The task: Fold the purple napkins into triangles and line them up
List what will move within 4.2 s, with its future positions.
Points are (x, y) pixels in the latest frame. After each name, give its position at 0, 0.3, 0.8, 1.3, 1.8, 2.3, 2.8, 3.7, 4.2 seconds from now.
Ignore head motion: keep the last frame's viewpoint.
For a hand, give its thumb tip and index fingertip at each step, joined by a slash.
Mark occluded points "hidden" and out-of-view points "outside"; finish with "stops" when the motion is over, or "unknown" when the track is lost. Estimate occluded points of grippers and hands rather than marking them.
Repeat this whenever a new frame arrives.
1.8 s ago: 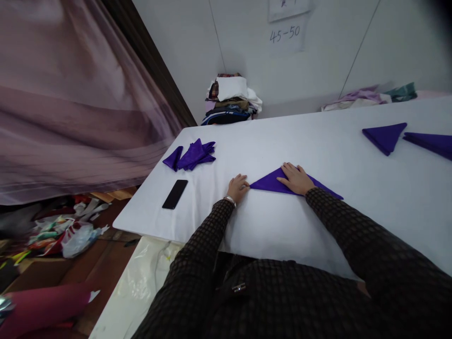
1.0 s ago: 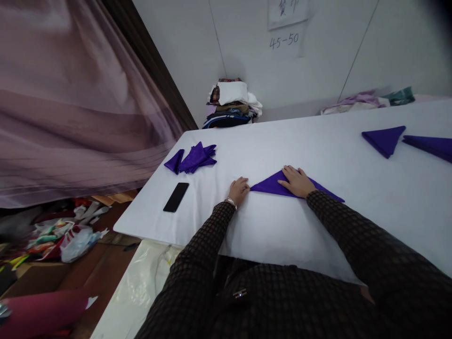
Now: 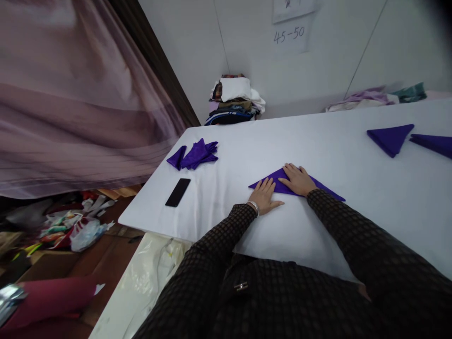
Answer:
left hand: (283, 203)/(275, 183) (267, 198)/(263, 183) (276, 188)/(271, 175) (292, 187)/(284, 173) (293, 183)/(286, 170) (290, 185)/(285, 172) (294, 184)/(284, 171) unknown
right hand: (280, 178)/(281, 167) (279, 178)/(281, 167) (279, 177)/(280, 167) (283, 177)/(281, 168) (282, 177)/(280, 168) (285, 179)/(285, 167) (303, 200)/(301, 182) (306, 212)/(305, 192) (342, 218)/(338, 197)

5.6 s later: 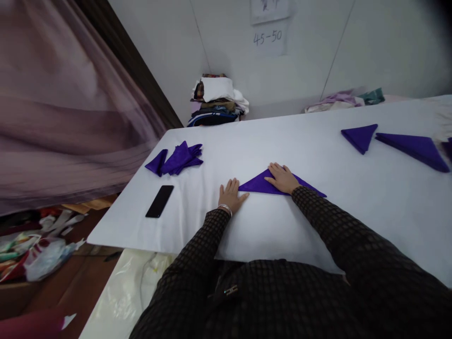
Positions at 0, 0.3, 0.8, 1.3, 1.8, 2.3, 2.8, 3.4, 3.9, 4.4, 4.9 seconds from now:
purple cloth napkin: (274, 183) (274, 183) (274, 183) (273, 183) (275, 194) (282, 199) (280, 203) (286, 202) stops
left hand: (247, 193)/(240, 180) (237, 191)/(237, 185) (238, 189)/(240, 189) (253, 179)/(251, 176) (261, 199)/(256, 201) (273, 213)/(264, 215) (266, 202)/(260, 213) (267, 203)/(268, 191) (268, 200)/(268, 190) stops
right hand: (265, 177)/(267, 167) (266, 178)/(266, 168) (265, 178)/(266, 168) (264, 177)/(266, 167) (267, 194)/(263, 179) (273, 235)/(264, 211) (279, 231)/(265, 215) (293, 201)/(287, 201) (299, 191)/(301, 192) (298, 187)/(299, 186) (298, 185)/(299, 185)

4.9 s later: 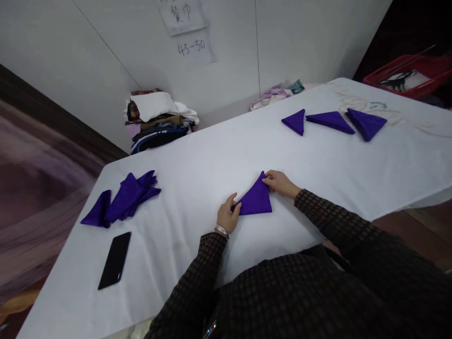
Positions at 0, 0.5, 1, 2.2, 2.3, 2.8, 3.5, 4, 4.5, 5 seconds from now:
left hand: (239, 204)/(237, 194) (239, 204)/(237, 195) (235, 204)/(233, 195) (227, 211)/(226, 205) (230, 213)/(227, 209) (234, 217)/(232, 215) (235, 220)/(237, 222) (239, 222)/(237, 224) (235, 219)/(238, 223) (237, 215)/(239, 220)

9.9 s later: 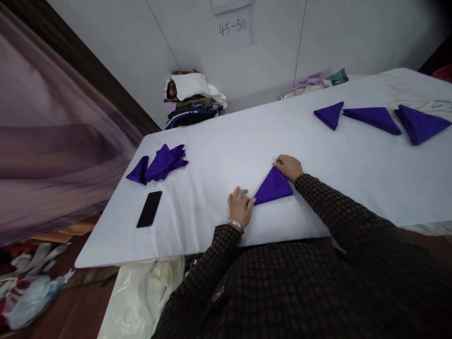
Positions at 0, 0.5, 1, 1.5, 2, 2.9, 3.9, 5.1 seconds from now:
left hand: (253, 199)/(252, 206) (252, 200)/(251, 206) (278, 191)/(275, 175) (282, 196)/(275, 178) (275, 194)/(277, 179) (282, 198)/(276, 179) (267, 208)/(259, 188) (252, 204)/(251, 203)
right hand: (273, 163)/(276, 164) (273, 164)/(276, 164) (272, 164)/(276, 164) (273, 162)/(276, 162) (257, 191)/(254, 176) (260, 180)/(263, 168) (262, 178)/(265, 166) (265, 177)/(264, 166)

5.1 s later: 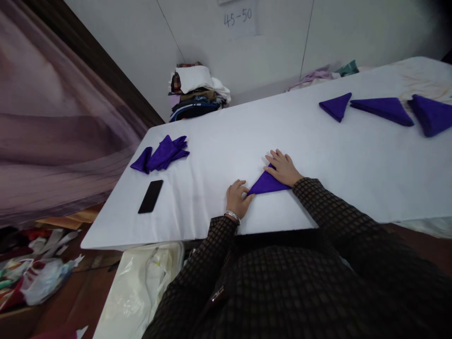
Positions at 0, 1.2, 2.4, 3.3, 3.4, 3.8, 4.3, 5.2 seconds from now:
purple cloth napkin: (270, 183) (270, 183) (275, 179) (258, 163) (260, 160) (265, 167) stops
left hand: (251, 195)/(250, 194) (251, 189)/(253, 195) (255, 189)/(260, 184) (243, 171)/(243, 174) (243, 169)/(244, 174) (249, 175)/(245, 178) (245, 183)/(247, 175) (244, 182)/(245, 179)
right hand: (265, 167)/(265, 157) (265, 168)/(265, 162) (270, 166)/(265, 160) (275, 165)/(268, 163) (276, 161)/(273, 164) (280, 165)/(284, 165) (285, 167)/(285, 162) (285, 167)/(285, 168)

